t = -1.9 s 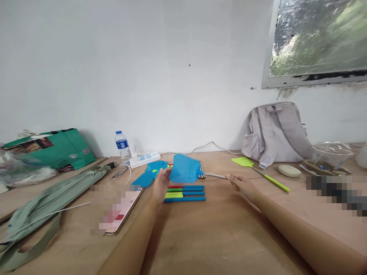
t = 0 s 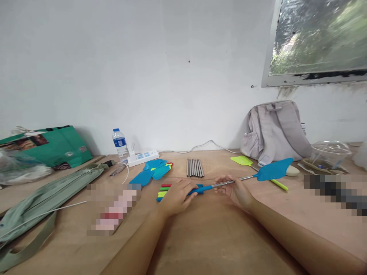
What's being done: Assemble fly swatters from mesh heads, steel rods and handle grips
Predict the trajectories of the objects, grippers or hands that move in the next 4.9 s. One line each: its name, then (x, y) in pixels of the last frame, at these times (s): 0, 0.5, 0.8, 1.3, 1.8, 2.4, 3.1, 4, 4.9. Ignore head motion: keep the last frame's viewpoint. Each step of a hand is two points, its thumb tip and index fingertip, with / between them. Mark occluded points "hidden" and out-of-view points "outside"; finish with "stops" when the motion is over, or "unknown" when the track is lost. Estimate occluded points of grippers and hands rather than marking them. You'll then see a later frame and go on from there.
blue mesh swatter head on steel rod: (270, 171) (259, 178) (253, 179) (252, 174) (249, 183) (247, 188) (234, 168) (196, 153) (206, 155)
blue handle grip: (201, 189) (202, 189) (209, 195) (212, 194) (220, 201) (223, 206) (205, 193) (202, 199) (203, 196)
left hand: (197, 194)/(200, 190) (202, 194)/(200, 191) (208, 199)/(206, 197) (211, 198)/(209, 198) (218, 208)/(214, 207) (217, 213)/(217, 212) (207, 195)/(211, 189) (206, 188)/(204, 184) (216, 159)/(206, 175)
right hand: (227, 175)/(219, 181) (225, 178)/(215, 186) (218, 185)/(211, 195) (234, 168)/(241, 179) (234, 179)/(241, 192) (231, 183)/(237, 197) (218, 181)/(218, 180) (210, 194)/(211, 189) (203, 205)/(206, 207)

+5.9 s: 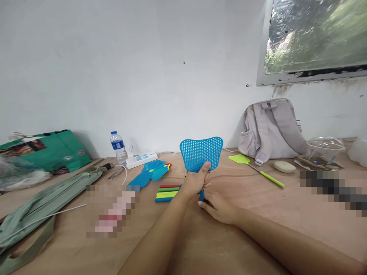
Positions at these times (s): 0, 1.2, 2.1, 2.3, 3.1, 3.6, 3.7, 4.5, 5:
blue mesh swatter head on steel rod: (201, 157) (177, 169) (187, 172) (186, 172) (179, 173) (159, 171) (167, 171) (148, 167) (136, 175)
blue handle grip: (202, 196) (219, 182) (218, 189) (215, 190) (211, 190) (201, 176) (207, 182) (215, 182) (206, 192)
left hand: (209, 161)/(202, 176) (177, 171)/(173, 169) (188, 176)/(185, 172) (198, 182)/(197, 178) (197, 177)/(198, 179) (176, 169)/(175, 168) (185, 172)/(184, 171) (162, 165)/(164, 168) (166, 171)/(168, 186)
right hand: (200, 202)/(202, 207) (217, 185)/(214, 176) (213, 187)/(209, 186) (209, 189)/(204, 187) (203, 188)/(198, 183) (210, 187)/(209, 176) (207, 189)/(205, 182) (212, 184)/(215, 187) (204, 194)/(207, 196)

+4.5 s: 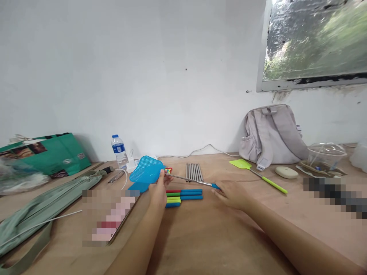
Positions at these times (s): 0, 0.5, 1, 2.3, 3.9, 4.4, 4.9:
blue mesh swatter head on steel rod: (149, 171) (137, 179) (106, 186) (99, 187) (127, 173) (126, 181) (129, 180)
blue handle grip: (217, 187) (208, 198) (231, 181) (260, 176) (288, 167) (292, 170) (301, 176)
left hand: (163, 169)/(165, 172) (167, 176)/(170, 191) (139, 175)/(140, 186) (130, 175)/(132, 188) (123, 175)/(138, 169) (118, 179)/(115, 174) unknown
right hand: (214, 190)/(217, 192) (206, 200)/(208, 202) (229, 183)/(232, 185) (255, 174)/(257, 175) (286, 165)/(286, 168) (302, 166)/(300, 169) (315, 169)/(307, 174)

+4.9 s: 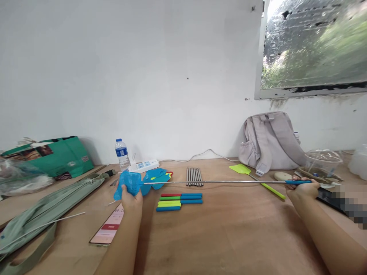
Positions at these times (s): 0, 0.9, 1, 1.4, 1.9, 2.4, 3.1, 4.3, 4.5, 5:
blue mesh swatter head on steel rod: (131, 183) (155, 180) (155, 181) (153, 181) (149, 181) (147, 181) (166, 175) (185, 186) (189, 181) (221, 174)
blue handle grip: (299, 183) (257, 181) (257, 182) (256, 180) (252, 179) (251, 178) (226, 184) (229, 194) (228, 186) (255, 188)
right hand: (311, 176)/(304, 180) (265, 178)/(265, 181) (265, 178)/(265, 181) (264, 175)/(264, 181) (260, 174)/(260, 181) (261, 173)/(260, 181) (232, 181)/(230, 181) (226, 197)/(218, 192) (228, 190)/(221, 186) unknown

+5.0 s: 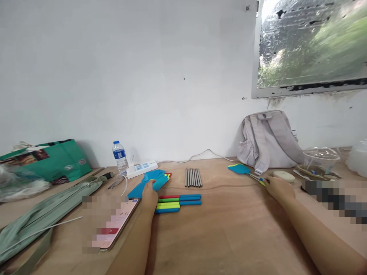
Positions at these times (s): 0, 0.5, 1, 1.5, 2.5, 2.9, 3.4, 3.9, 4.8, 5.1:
blue mesh swatter head on steel rod: (219, 174) (244, 169) stops
blue handle grip: (254, 188) (276, 189) stops
blue handle grip: (167, 211) (167, 211) (167, 211) (167, 211) (172, 210) (173, 210) (193, 213) (198, 204) (199, 204) (202, 206)
steel rod: hidden (200, 177) (199, 177) (203, 179) (238, 181) (229, 195) (225, 199) (224, 196) (224, 192) (224, 200)
left hand: (150, 191)/(155, 181) (157, 186)/(160, 183) (159, 186)/(162, 182) (194, 204)/(196, 202) (174, 216)/(177, 211) (174, 215)/(176, 210) (198, 216)/(198, 214) (203, 208)/(204, 208) (205, 209)/(209, 202) (209, 210)/(214, 203)

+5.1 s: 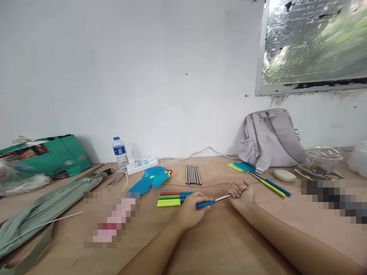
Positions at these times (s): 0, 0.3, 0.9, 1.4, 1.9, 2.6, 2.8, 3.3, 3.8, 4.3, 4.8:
blue handle grip: (205, 204) (213, 208) (222, 208) (219, 204) (216, 201) (227, 200) (227, 191) (225, 191) (221, 191) (230, 189) (231, 190)
steel rod: (225, 197) (223, 202) hidden hidden (232, 189) (232, 179) (227, 178) (222, 176) (216, 178) (213, 183) (211, 188)
blue mesh swatter head: (140, 187) (140, 187) (140, 187) (140, 187) (140, 187) (136, 188) (137, 186) (148, 174) (154, 169) (181, 188) (186, 191)
left hand: (210, 207)/(215, 200) (217, 207)/(220, 207) (220, 216)/(225, 219) (220, 213)/(223, 215) (213, 206)/(214, 199) (147, 188)/(144, 178) (148, 188)/(144, 179) (147, 184)/(148, 176) (152, 175)/(151, 170) (175, 176)/(171, 174) (181, 179)/(176, 176)
right hand: (239, 178)/(242, 190) (231, 186)/(237, 197) (225, 195)/(233, 203) (224, 194)/(232, 201) (218, 186)/(219, 196) (221, 182)/(227, 190) (214, 188)/(222, 192) (212, 189)/(220, 192) (212, 192)/(218, 193) (224, 189)/(224, 192) (225, 193)/(225, 193)

